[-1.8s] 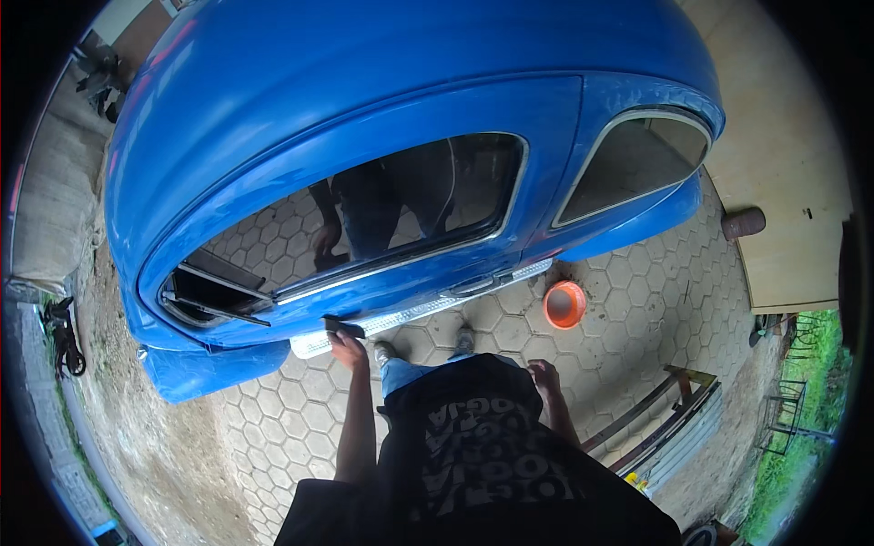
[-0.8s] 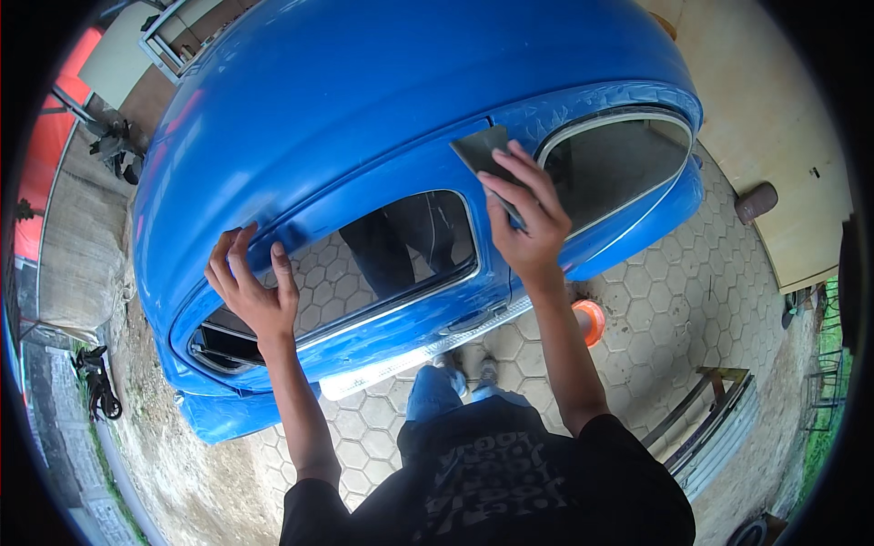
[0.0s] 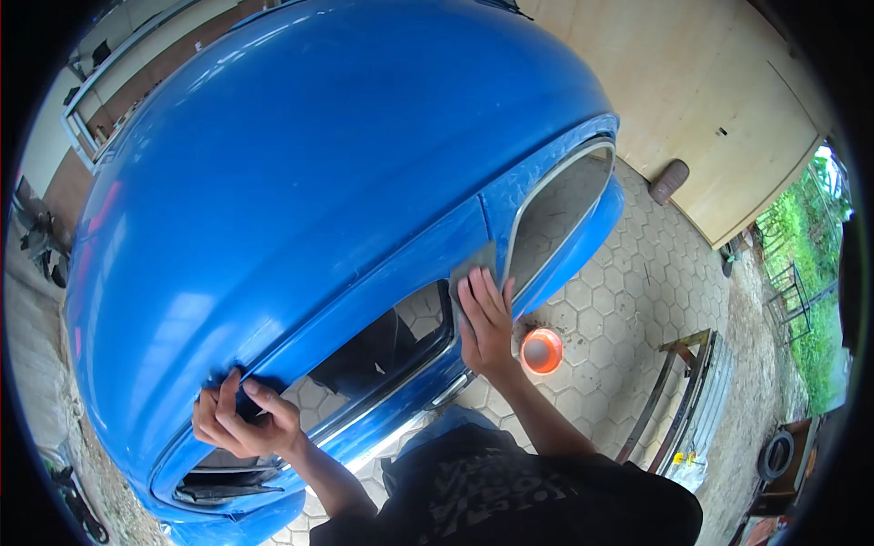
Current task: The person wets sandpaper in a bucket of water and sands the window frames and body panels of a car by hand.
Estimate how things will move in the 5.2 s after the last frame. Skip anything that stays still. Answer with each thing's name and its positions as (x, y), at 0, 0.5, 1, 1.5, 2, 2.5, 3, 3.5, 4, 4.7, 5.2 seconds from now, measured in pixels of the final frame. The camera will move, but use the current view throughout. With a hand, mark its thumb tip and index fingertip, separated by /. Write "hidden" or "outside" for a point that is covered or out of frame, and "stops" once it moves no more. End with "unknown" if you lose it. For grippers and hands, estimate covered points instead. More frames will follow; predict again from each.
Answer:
folded gray sandpaper: (474, 270) (484, 226) (479, 235) (447, 247) (476, 234) (435, 243) (489, 223) (455, 244) (481, 211) (479, 284) (471, 261)
right hand: (464, 315)/(460, 280) (455, 282)/(467, 237) (479, 282)/(473, 244) (411, 299)/(415, 259) (449, 273)/(448, 247) (427, 277)/(423, 256) (474, 250)/(475, 234) (448, 279)/(444, 263) (460, 251)/(462, 233) (467, 301)/(464, 290) (456, 295)/(457, 283)

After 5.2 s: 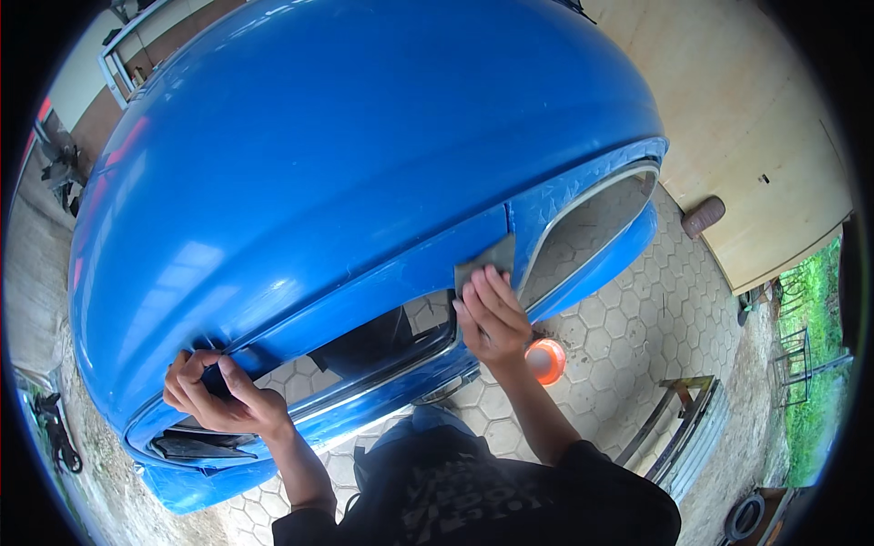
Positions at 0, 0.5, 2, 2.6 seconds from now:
folded gray sandpaper: (485, 268) (484, 241) (456, 270) (411, 280)
left hand: (223, 357)/(214, 359) (232, 344)/(220, 347) (205, 375)/(183, 366) (223, 363)/(199, 351)
right hand: (462, 301)/(466, 289) (453, 286)/(459, 267) (450, 288)/(442, 286) (402, 305)/(392, 304)

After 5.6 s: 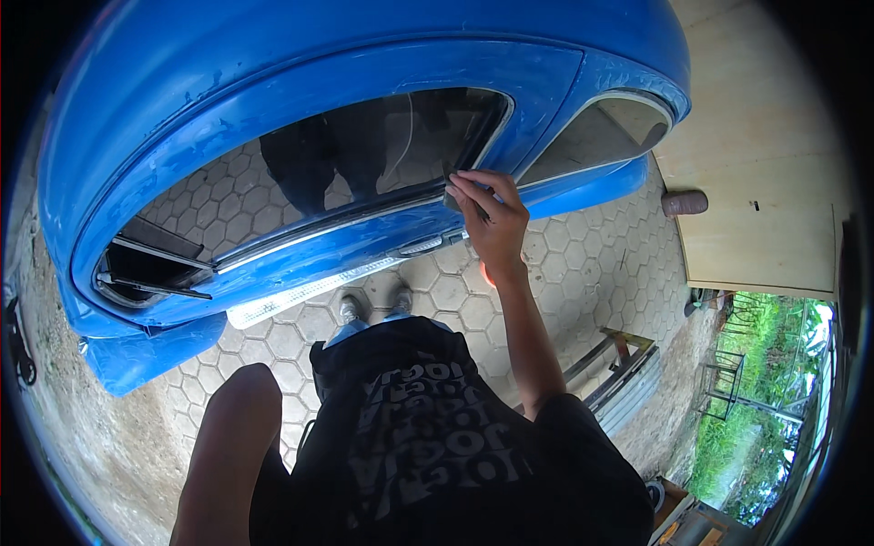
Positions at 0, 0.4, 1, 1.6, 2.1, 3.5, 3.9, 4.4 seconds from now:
folded gray sandpaper: (459, 195) (437, 186) (471, 205) (367, 115) (297, 130) (203, 166) (153, 200) (174, 191)
right hand: (453, 191)/(455, 177) (448, 194)/(450, 180) (476, 198)/(483, 188) (367, 116)/(371, 99) (295, 141)/(293, 126) (196, 181)/(187, 173) (155, 202)/(144, 202) (174, 185)/(162, 186)

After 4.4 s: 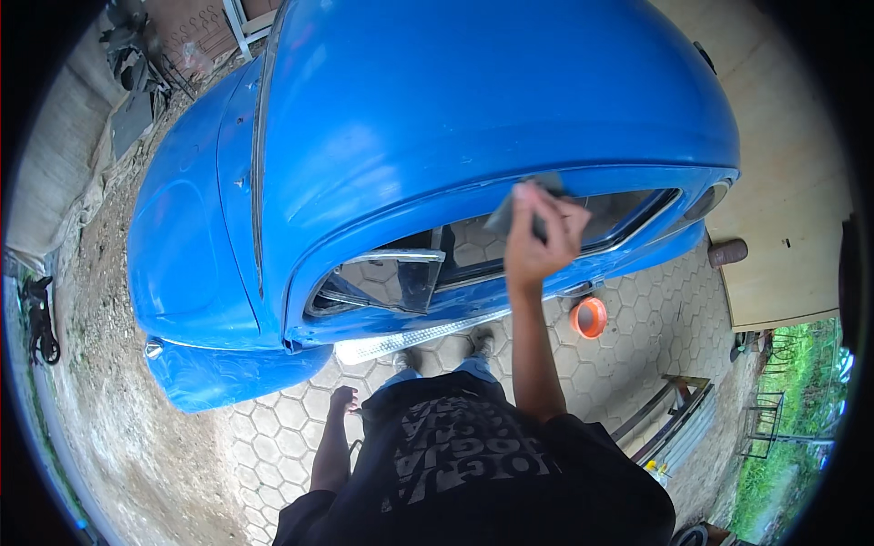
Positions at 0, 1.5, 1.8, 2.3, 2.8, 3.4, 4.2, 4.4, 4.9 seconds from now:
folded gray sandpaper: (524, 201) (682, 174) (690, 181) (663, 192) (650, 215) (663, 198) (657, 177) (659, 176) (627, 177)
left hand: (352, 393)/(358, 392) (406, 371)/(409, 372) (436, 342)/(435, 348) (443, 367)/(444, 371) (474, 378)/(474, 380) (463, 376)/(463, 375) (463, 378)/(464, 379) (461, 372)/(463, 373) (458, 382)/(462, 381)
right hand: (512, 195)/(518, 192) (682, 174)/(683, 177) (687, 180)/(688, 182) (656, 196)/(665, 195) (639, 219)/(647, 215) (651, 198)/(665, 197) (648, 187)/(655, 185) (651, 185)/(656, 183) (631, 191)/(633, 187)

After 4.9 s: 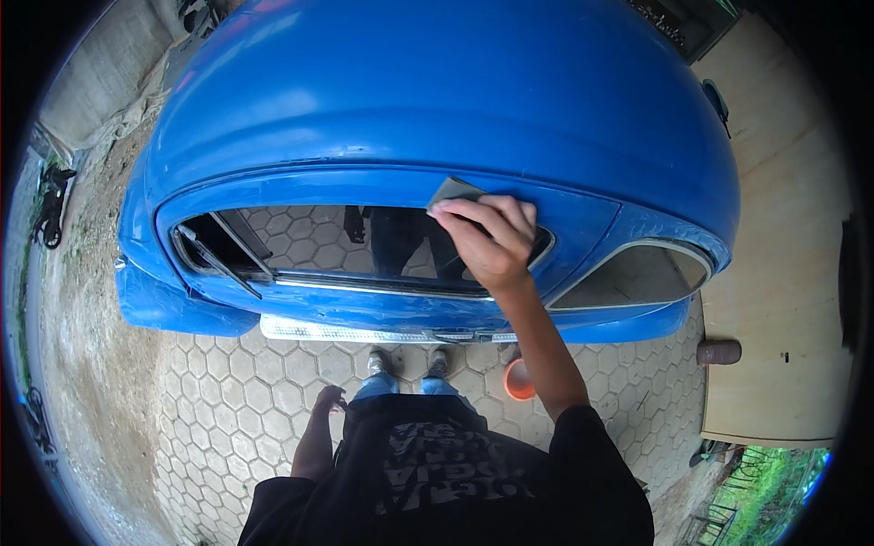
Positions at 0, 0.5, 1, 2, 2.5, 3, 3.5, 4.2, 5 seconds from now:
folded gray sandpaper: (455, 199) (389, 188) (366, 183) (279, 189) (310, 190) (284, 198) (247, 209) (223, 219) (200, 232)
left hand: (343, 389)/(349, 390) (345, 388)/(349, 390) (353, 416)/(355, 419) (326, 405)/(329, 408) (308, 370)/(314, 369) (307, 396)/(311, 399) (270, 386)/(274, 387) (240, 359)/(244, 363) (218, 312)/(227, 313)
right hand: (461, 221)/(459, 214) (397, 212)/(389, 208) (365, 205)/(360, 199) (288, 208)/(280, 204) (314, 205)/(307, 201) (284, 195)/(276, 191) (249, 200)/(240, 193) (228, 227)/(216, 215) (200, 241)/(192, 232)

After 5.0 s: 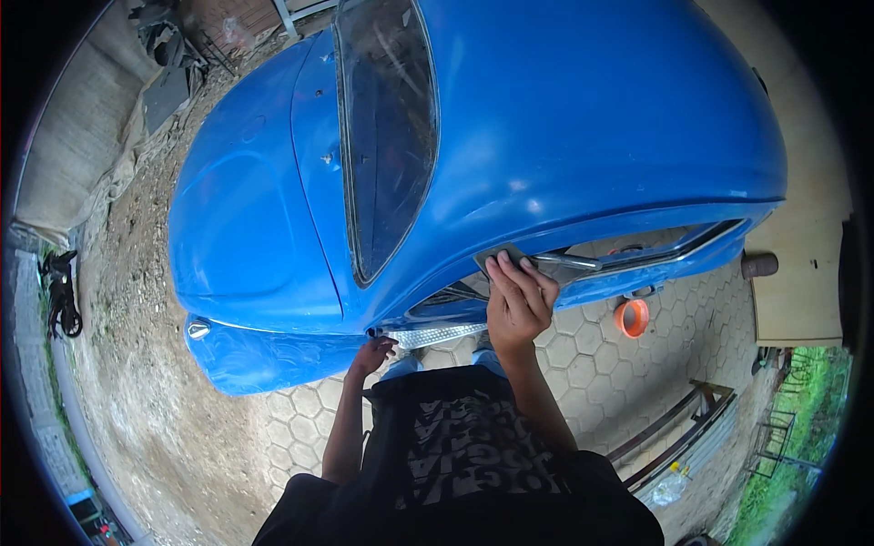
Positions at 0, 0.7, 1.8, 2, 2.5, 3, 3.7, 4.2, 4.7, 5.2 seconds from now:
folded gray sandpaper: (500, 262) (424, 304) (506, 250) (627, 216) (616, 218) (728, 210) (748, 202) (749, 204) (728, 224) (703, 248)
left hand: (388, 346)/(395, 343) (408, 248)/(418, 216) (403, 259)/(409, 226) (405, 256)/(414, 225) (393, 261)/(399, 229) (555, 240)/(559, 202) (622, 198)/(607, 146) (622, 199)/(605, 149) (650, 206)/(608, 146) (723, 199)/(717, 167)
right hand: (494, 273)/(491, 265) (411, 310)/(447, 285) (485, 253)/(549, 239) (594, 208)/(639, 223) (609, 205)/(649, 222) (722, 190)/(728, 216) (745, 195)/(749, 207) (745, 210)/(756, 213) (723, 229)/(734, 216) (693, 249)/(703, 233)

